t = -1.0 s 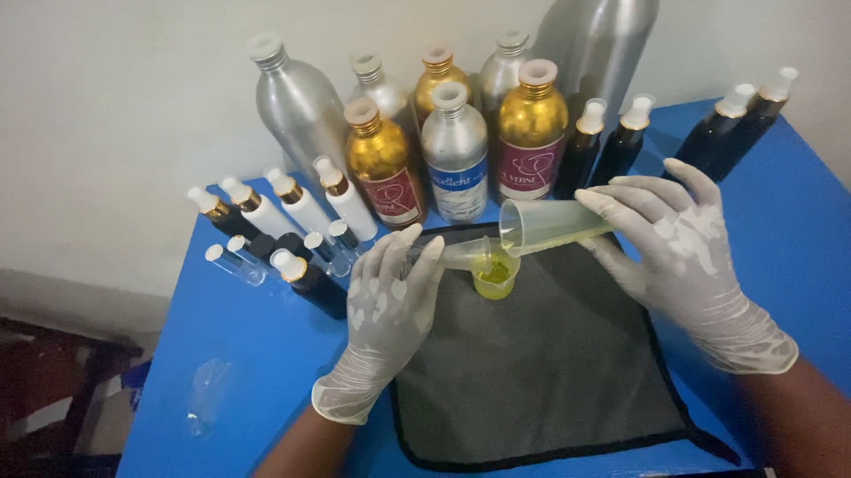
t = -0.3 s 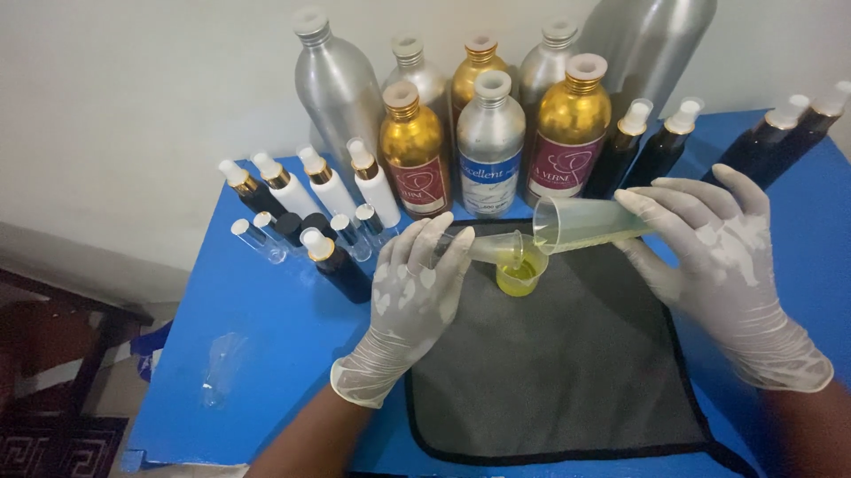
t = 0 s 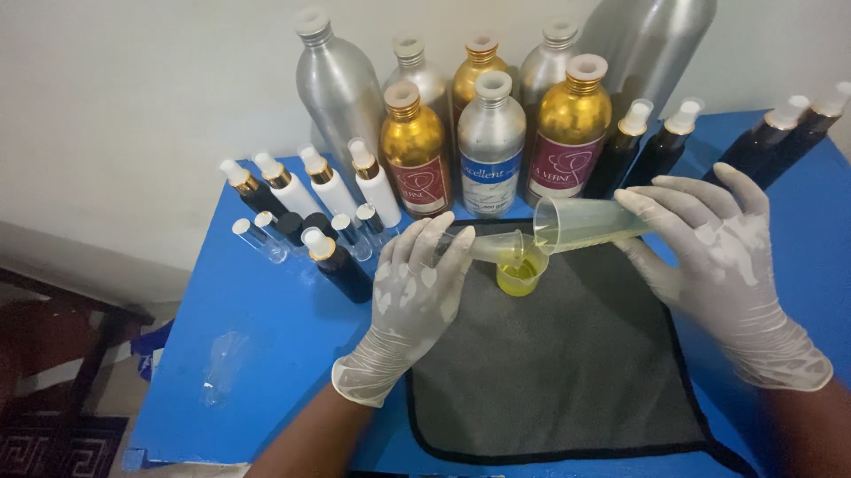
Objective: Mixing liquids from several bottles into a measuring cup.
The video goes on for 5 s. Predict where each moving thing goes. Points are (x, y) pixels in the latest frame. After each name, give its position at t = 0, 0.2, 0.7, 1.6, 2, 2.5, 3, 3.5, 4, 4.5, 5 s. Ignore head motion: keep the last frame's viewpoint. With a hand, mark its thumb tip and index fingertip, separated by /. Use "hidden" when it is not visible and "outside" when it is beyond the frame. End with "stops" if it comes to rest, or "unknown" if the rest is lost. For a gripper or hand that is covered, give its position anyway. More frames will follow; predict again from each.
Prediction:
right hand: (625, 244)/(626, 196) (623, 243)/(626, 197) (632, 241)/(630, 197) (621, 240)/(623, 195) (621, 240)/(623, 195) (623, 241)/(623, 198) (627, 246)/(623, 202) (635, 234)/(626, 195) stops

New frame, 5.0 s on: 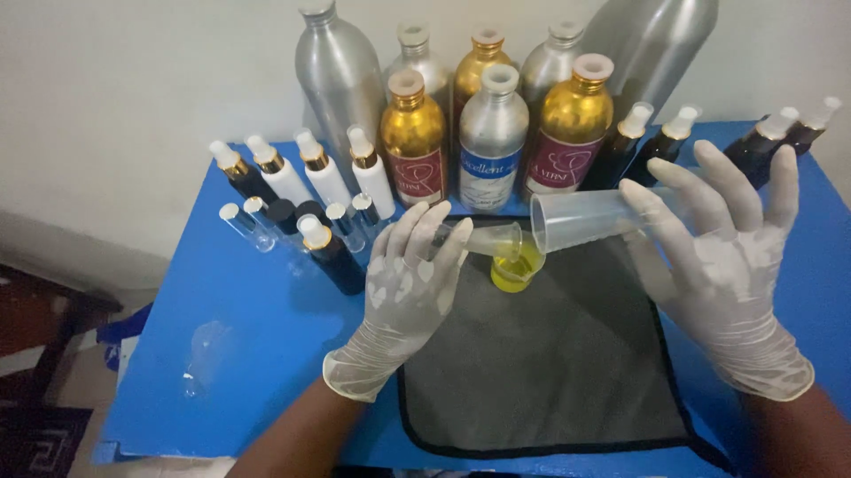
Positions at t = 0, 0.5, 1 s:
right hand: (627, 232)/(618, 193) (621, 236)/(611, 198) (611, 244)/(625, 194)

